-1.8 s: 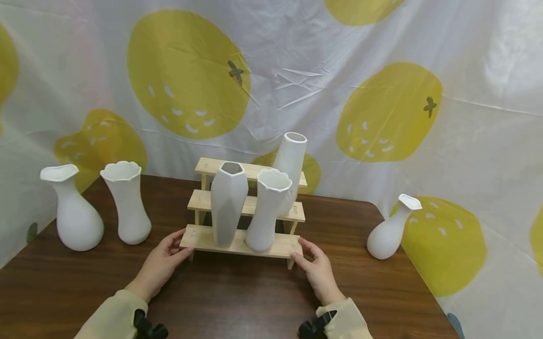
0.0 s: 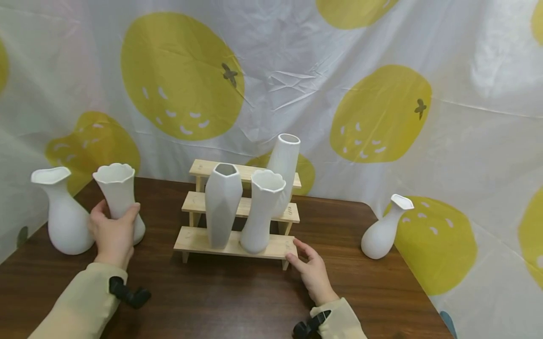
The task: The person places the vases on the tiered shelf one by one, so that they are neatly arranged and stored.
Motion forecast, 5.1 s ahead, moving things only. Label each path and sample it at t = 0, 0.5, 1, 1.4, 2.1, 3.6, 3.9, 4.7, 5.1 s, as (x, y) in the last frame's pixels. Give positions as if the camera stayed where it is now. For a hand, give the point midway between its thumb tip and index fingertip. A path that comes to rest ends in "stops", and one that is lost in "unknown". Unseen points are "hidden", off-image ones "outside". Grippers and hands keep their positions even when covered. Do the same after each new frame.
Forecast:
white vase with wide scalloped rim: (121, 203) (122, 204) (124, 203) (132, 193) (152, 172) (202, 161) (206, 160) (212, 162) (212, 162)
left hand: (133, 199) (137, 199) (139, 200) (146, 191) (164, 169) (212, 161) (215, 161) stops

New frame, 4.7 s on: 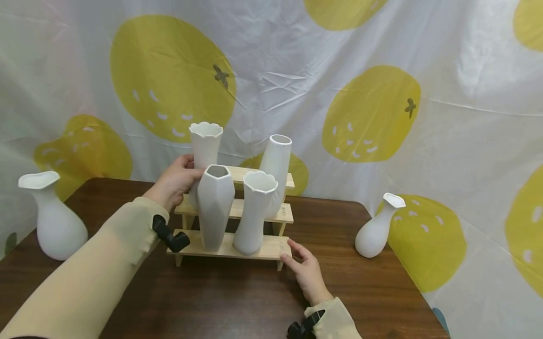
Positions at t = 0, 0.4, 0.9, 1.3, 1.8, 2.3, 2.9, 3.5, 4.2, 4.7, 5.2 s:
left hand: (211, 164) (211, 164) (211, 165) (212, 166) (211, 168) (198, 171) (152, 189) (83, 205) (51, 220) (72, 216) (74, 213)

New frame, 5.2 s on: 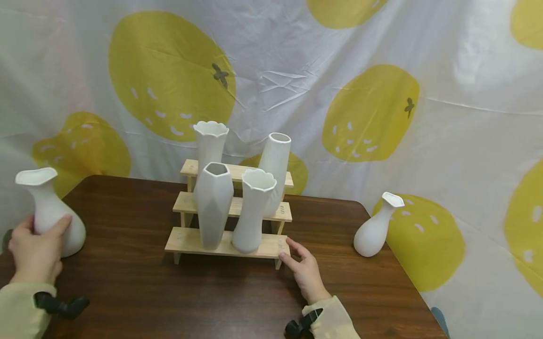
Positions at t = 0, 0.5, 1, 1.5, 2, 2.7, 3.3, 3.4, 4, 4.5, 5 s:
large white bulbous vase: (53, 216) (54, 216) (57, 214) (87, 182) (132, 148) (173, 124) (191, 124) (191, 125) (193, 129) (196, 125) (197, 122)
left hand: (72, 210) (73, 215) (75, 215) (105, 183) (147, 153) (186, 131) (200, 130) (201, 131) (203, 135) stops

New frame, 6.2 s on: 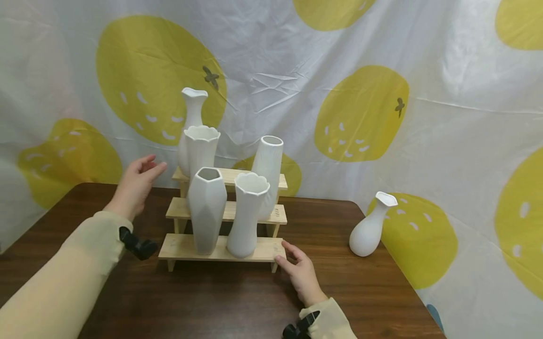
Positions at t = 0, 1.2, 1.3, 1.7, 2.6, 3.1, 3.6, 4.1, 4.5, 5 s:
left hand: (170, 158) (171, 237) (173, 239) (178, 241) stops
right hand: (281, 244) (281, 244) (282, 244) (282, 244) (297, 237) (338, 225) (372, 220) (367, 218) (367, 220) (363, 216)

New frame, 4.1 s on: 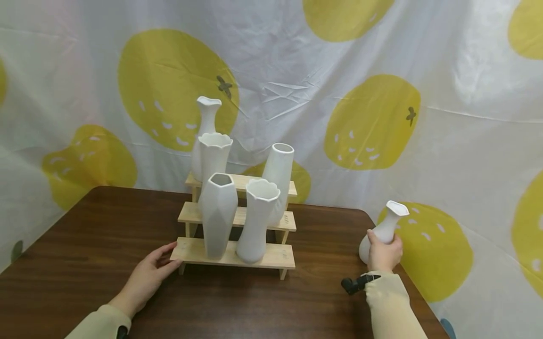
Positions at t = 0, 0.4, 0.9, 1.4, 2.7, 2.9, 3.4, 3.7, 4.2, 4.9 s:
small white bulbous vase: (383, 233) (382, 232) (378, 229) (361, 204) (308, 149) (303, 149) (296, 148) (295, 146) stops
right hand: (377, 228) (377, 230) (373, 225) (359, 200) (307, 149) (302, 149) (295, 151) stops

